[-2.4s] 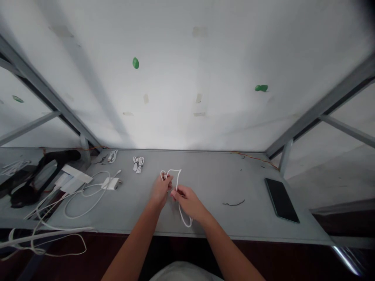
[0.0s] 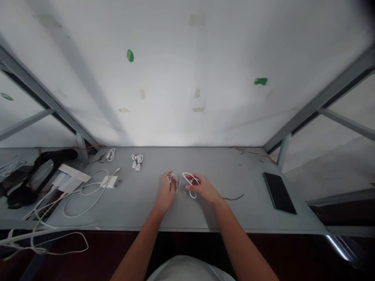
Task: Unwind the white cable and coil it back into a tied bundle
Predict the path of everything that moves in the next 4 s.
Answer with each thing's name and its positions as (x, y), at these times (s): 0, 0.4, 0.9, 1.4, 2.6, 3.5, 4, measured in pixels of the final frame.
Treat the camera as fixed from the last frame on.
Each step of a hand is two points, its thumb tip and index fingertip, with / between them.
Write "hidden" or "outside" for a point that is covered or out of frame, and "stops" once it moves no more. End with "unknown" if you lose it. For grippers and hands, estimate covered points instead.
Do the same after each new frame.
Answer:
white cable: (183, 182) (186, 187) (178, 178) (174, 185) (176, 186) (180, 187) (178, 180)
left hand: (177, 178)/(172, 172) (183, 180)/(183, 175) unknown
right hand: (186, 188)/(185, 179) (185, 188)/(183, 177) (196, 188)/(193, 175) (188, 193)/(185, 188) (183, 187)/(182, 189) (176, 184)/(177, 186) (177, 179)/(177, 181)

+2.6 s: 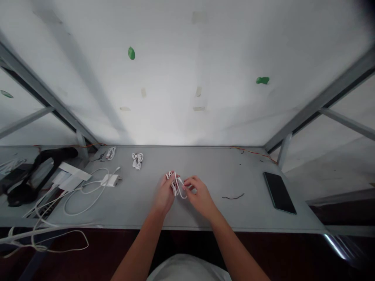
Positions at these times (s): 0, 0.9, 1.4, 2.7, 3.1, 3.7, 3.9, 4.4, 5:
white cable: (177, 185) (181, 185) (179, 179) stops
left hand: (175, 174)/(174, 174) (179, 178)/(181, 173) (180, 184)/(177, 179) (178, 177)/(173, 179) (165, 175)/(159, 175) (182, 179)/(178, 173) (176, 177)/(175, 172) (169, 173)/(170, 173) (168, 173)/(169, 173)
right hand: (184, 185)/(183, 187) (177, 183)/(178, 185) (178, 177)/(178, 179) (181, 175)/(180, 175) (189, 174)/(188, 173) (186, 170)/(184, 174) (189, 169)/(185, 174) (191, 169)/(185, 174) (194, 169)/(189, 176)

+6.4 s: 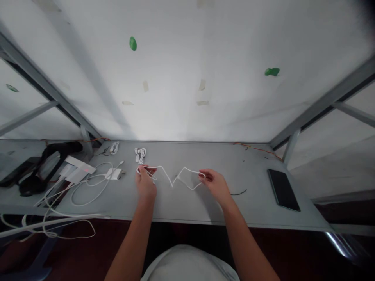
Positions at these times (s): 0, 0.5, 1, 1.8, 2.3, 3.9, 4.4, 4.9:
white cable: (174, 180) (182, 176) (176, 175) (191, 183) (181, 177) (170, 182) (187, 178) (174, 166)
left hand: (141, 164)/(147, 167) (157, 162)/(161, 165) (165, 156)/(168, 161) (179, 173)/(182, 175) (163, 163)/(165, 167) (177, 163)/(177, 167) (195, 180)/(191, 179) (175, 157)/(178, 163)
right hand: (198, 178)/(198, 173) (206, 164)/(203, 162) (190, 188)/(188, 191) (197, 161)/(197, 162) (194, 180)/(194, 186) (180, 185)/(182, 193) unknown

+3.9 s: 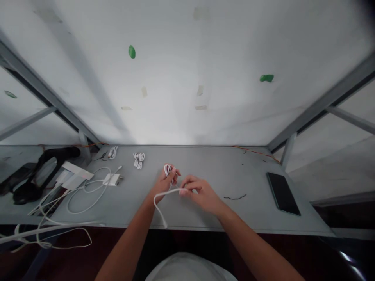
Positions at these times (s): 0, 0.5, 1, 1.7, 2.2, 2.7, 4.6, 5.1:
white cable: (169, 187) (186, 183) (172, 171) (191, 185) (190, 187) (191, 186) hidden (193, 182)
black twist tie: (236, 198) (236, 198) (236, 198) (236, 198) (236, 198) (236, 198) (191, 185) (191, 181)
left hand: (176, 169)/(176, 172) (194, 185)/(190, 184) (174, 162)/(177, 168) (187, 188)/(192, 176) (189, 184)/(192, 183) (184, 181)/(189, 183) unknown

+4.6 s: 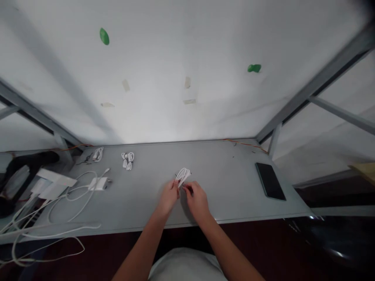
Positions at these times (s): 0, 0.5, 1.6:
white cable: hidden (186, 178) (179, 185)

